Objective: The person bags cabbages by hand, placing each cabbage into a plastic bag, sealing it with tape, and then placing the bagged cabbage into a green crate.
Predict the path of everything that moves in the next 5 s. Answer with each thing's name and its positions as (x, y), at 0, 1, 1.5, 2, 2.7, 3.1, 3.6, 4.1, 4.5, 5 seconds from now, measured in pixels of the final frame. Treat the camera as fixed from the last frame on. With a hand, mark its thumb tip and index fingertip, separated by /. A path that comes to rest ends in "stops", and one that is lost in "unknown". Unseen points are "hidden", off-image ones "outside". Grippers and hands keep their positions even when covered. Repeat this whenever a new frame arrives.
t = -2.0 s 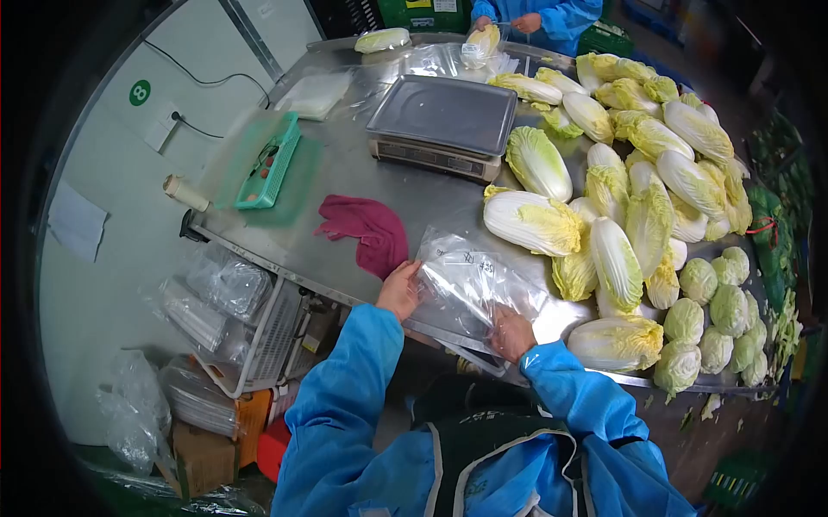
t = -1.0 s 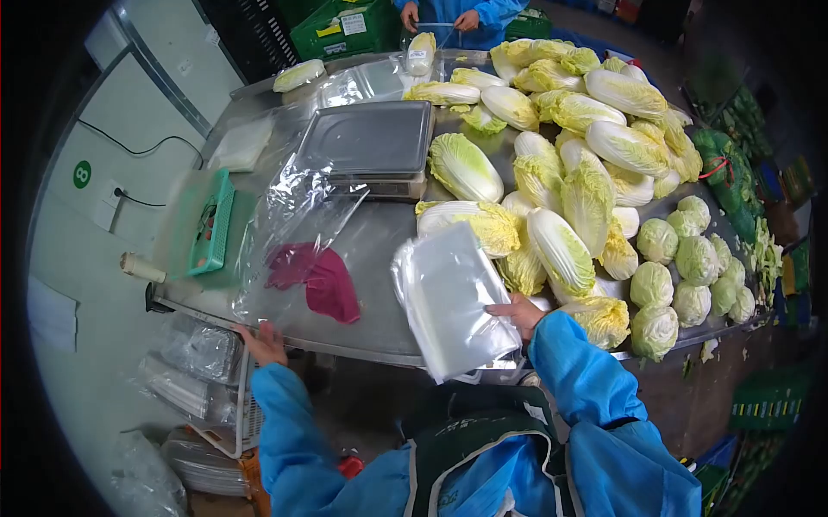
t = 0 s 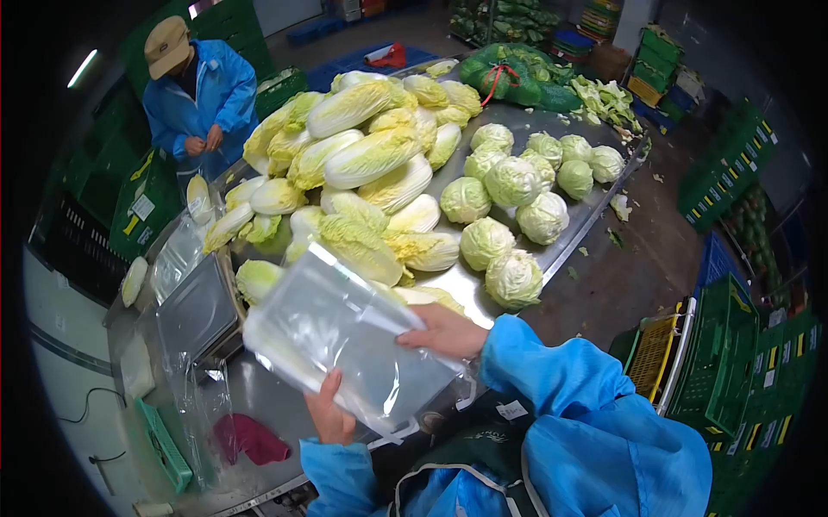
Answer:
stack of clear plastic bags: (349, 339) (551, 118) (533, 102) (512, 125) stops
clear plastic bag: hidden hidden hidden (540, 102) (566, 71) (545, 73) (561, 81) (643, 94) (634, 155) (640, 156)
thin white adhesive backing strip: hidden hidden hidden (536, 87) (556, 57) (527, 43) hidden hidden hidden hidden
left hand: (332, 374)/(321, 355) (537, 119)/(524, 114) (519, 104)/(514, 105) (502, 128)/(489, 132) (550, 78)/(545, 78) (525, 73)/(522, 76) (549, 86)/(546, 90) (625, 89)/(618, 75) (612, 140)/(609, 141) (619, 143)/(616, 144)
right hand: (400, 342)/(389, 328) (573, 117)/(562, 119) (551, 89)/(545, 97) (560, 100)/(553, 107) (593, 66)/(587, 67) (576, 66)/(573, 68) (586, 77)/(573, 74) (644, 70)/(631, 63) (626, 131)/(624, 134) (645, 141)/(641, 143)

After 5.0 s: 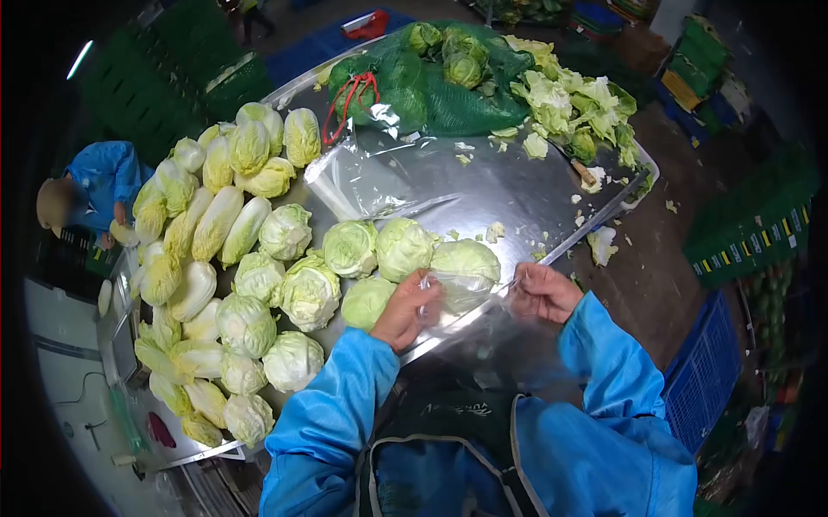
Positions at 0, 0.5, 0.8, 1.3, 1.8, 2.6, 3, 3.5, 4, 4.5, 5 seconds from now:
clear plastic bag: (479, 323) (465, 286) (471, 304) (468, 320) (535, 284) (486, 271) (467, 280) (470, 302) (473, 329) (478, 332) (466, 331)
round green cabbage: (464, 271) (458, 273) (462, 291) (457, 307) (462, 254) (473, 265) (467, 273) stops
thin white adhesive backing strip: hidden hidden hidden hidden hidden hidden hidden hidden (482, 386) (488, 396) (511, 382)
left hand: (437, 285)/(434, 282) (426, 274)/(428, 277) (419, 278)/(430, 274) (414, 282)/(425, 272) (385, 227)/(398, 233) (480, 273)/(477, 222) (436, 290)/(423, 261) (444, 322)/(442, 311) (420, 377)/(416, 363) (426, 362)/(430, 367) (424, 360)/(424, 356)
right hand: (522, 283)/(510, 284) (481, 239)/(483, 234) (493, 258)/(489, 258) (487, 262)/(482, 259) (602, 194)/(589, 194) (503, 233)/(506, 225) (530, 289)/(537, 280) (521, 328)/(528, 330) (556, 353)/(559, 352) (548, 350)/(561, 362) (425, 392)/(415, 374)

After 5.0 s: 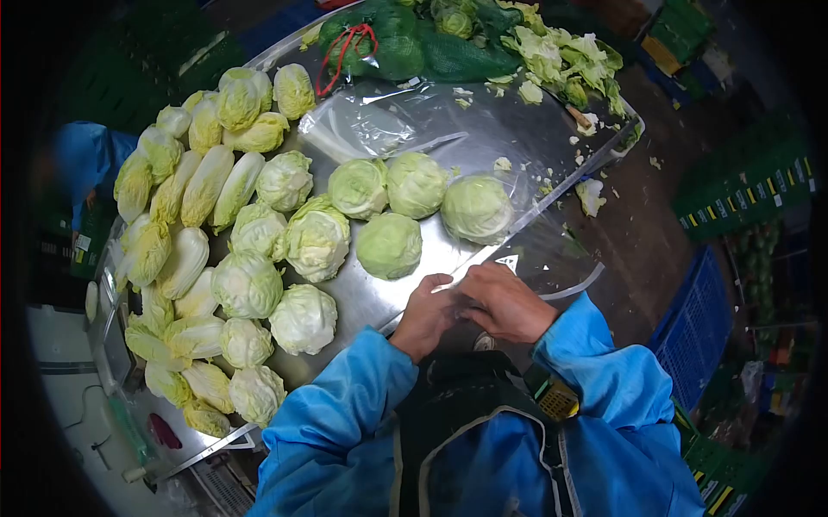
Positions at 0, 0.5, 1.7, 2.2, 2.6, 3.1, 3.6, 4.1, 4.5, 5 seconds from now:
clear plastic bag: (505, 246) (495, 246) (507, 230) (503, 223) (515, 179) (498, 243) (491, 244) (487, 239) (482, 229) (544, 289)
round green cabbage: (477, 208) (477, 208) (477, 208) (477, 208) (480, 202) (469, 258) (456, 256) (461, 259) (449, 246) (476, 269)
thin white adhesive backing strip: (556, 295) (537, 298) hidden hidden hidden hidden hidden hidden hidden hidden
left hand: (459, 286)/(457, 284) (456, 281)/(452, 265) (471, 264)/(462, 251) (453, 262)/(452, 257) (437, 141)/(447, 155) (446, 263)/(455, 277) (451, 258)/(451, 253) (453, 222)/(453, 219) (455, 203)/(455, 199) (541, 233)/(549, 254)
right hand: (471, 315)/(460, 295) (473, 338)/(475, 329) (567, 230)/(569, 229) (564, 252)/(553, 230) (569, 124)/(549, 137) (549, 217)/(541, 239) (529, 228)/(527, 246) (520, 225)/(517, 237) (496, 208)/(492, 186) (585, 273)/(581, 244)

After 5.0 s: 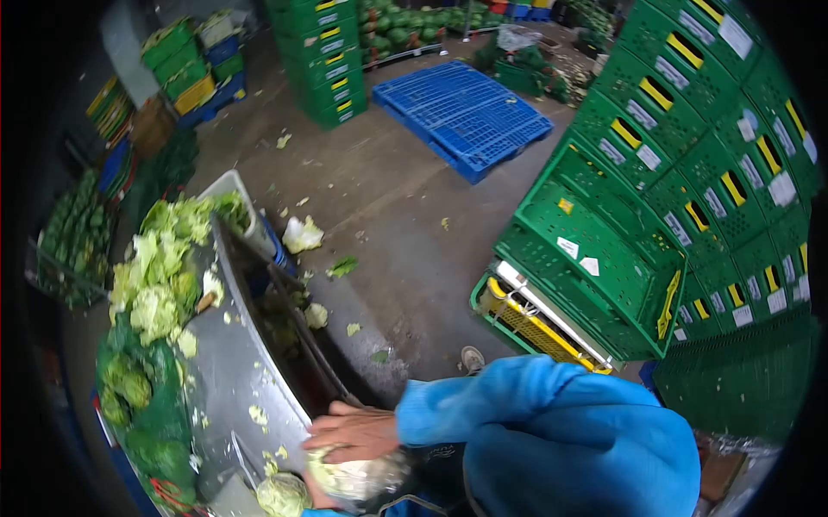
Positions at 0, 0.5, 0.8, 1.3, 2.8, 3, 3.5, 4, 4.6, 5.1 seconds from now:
clear plastic bag: (356, 472) (559, 287) (591, 220) (538, 248) hidden hidden hidden hidden hidden hidden
round green cabbage: (349, 470) (530, 303) (571, 231) (523, 261) hidden hidden hidden hidden hidden hidden
clear plastic bag: hidden hidden hidden hidden (235, 485) (212, 492) (226, 486) (250, 450) (280, 474) (288, 482)
thin white adhesive backing strip: hidden hidden hidden hidden hidden (195, 462) (195, 457) (202, 443) (232, 476) hidden
left hand: (306, 454)/(327, 437) (541, 255)/(542, 255) (572, 178)/(579, 193) (552, 225)/(535, 223) (252, 474)/(246, 478) (212, 480)/(216, 486) (242, 462)/(254, 478) (280, 456)/(232, 472) (270, 508)/(263, 493) (301, 511)/(300, 513)
right hand: (335, 457)/(310, 444) (572, 260)/(546, 269) (610, 215)/(590, 210) (553, 253)/(534, 254) (542, 231)/(541, 231) (537, 171)/(528, 167) (228, 466)/(223, 461) (210, 420)/(222, 420) (218, 457)/(237, 471) (252, 493)/(258, 491)

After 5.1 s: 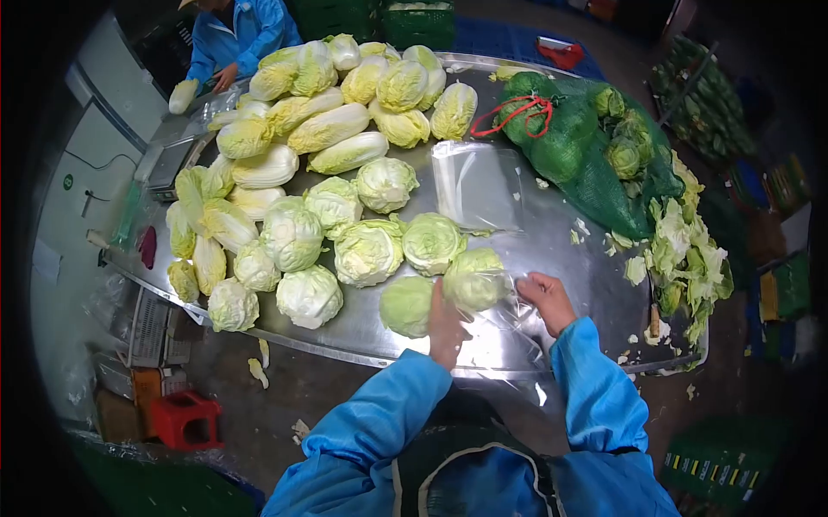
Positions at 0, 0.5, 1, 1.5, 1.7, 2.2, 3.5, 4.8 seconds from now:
clear plastic bag: (502, 333) (485, 348) (486, 369) (531, 380) (589, 430) (678, 488) (527, 365) (525, 399)
round green cabbage: (475, 279) (485, 307) (492, 342) (545, 365) (624, 425) (708, 506) (594, 402) (594, 402)
left hand: (460, 305)/(454, 288) (447, 309)/(448, 299) (460, 312)/(474, 312) (510, 302)/(521, 311) (561, 330)/(554, 342) (739, 366)/(664, 340) (492, 367)/(501, 402) (492, 410)/(491, 405)
right hand: (520, 286)/(515, 291) (523, 284)/(517, 286) (527, 323)/(523, 326) (589, 325)/(581, 323) (669, 378)/(667, 378) (748, 448)/(758, 441) (517, 434)/(524, 432) (534, 434)/(568, 428)

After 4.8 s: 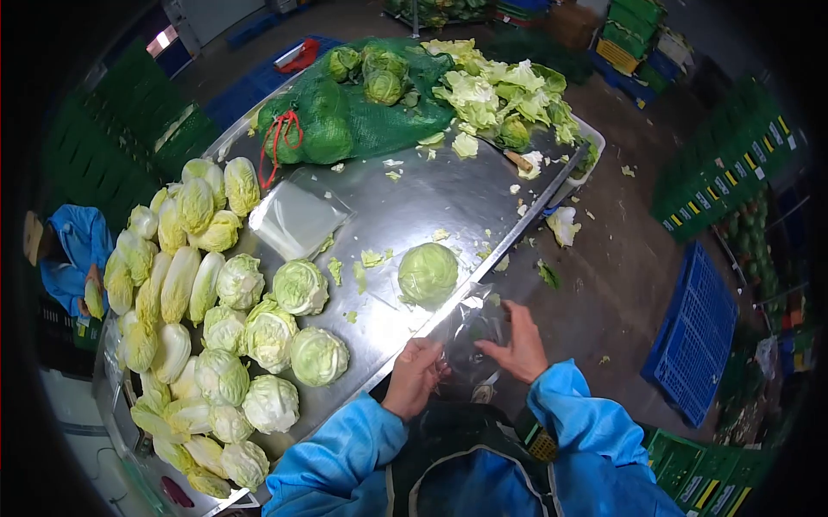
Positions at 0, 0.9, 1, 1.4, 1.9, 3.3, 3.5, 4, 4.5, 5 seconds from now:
clear plastic bag: (450, 317) (448, 274) (451, 288) (448, 350) (451, 342) (430, 337) (436, 334) (442, 341) (427, 333) (426, 325)
round green cabbage: (428, 273) (432, 270) (438, 272) (419, 289) stops
thin white adhesive backing strip: hidden hidden (498, 293) (474, 402) (477, 390) (477, 400) (645, 385) hidden hidden hidden
left hand: (437, 349)/(433, 346) (366, 275)/(365, 280) (373, 319)/(374, 321) (411, 430)/(411, 430) (403, 410)/(405, 410) (387, 351)/(394, 360) (380, 358)/(384, 372) (369, 364)/(375, 371) (385, 341)/(392, 320) (378, 348)/(372, 327)
right hand: (492, 331)/(511, 299) (518, 243)/(519, 249) (526, 259)/(527, 265) (524, 347)/(525, 349) (536, 341)/(539, 341) (507, 469)/(510, 448) (733, 383)/(731, 374) (514, 350)/(509, 339) (468, 307)/(466, 319) (478, 303)/(477, 309)

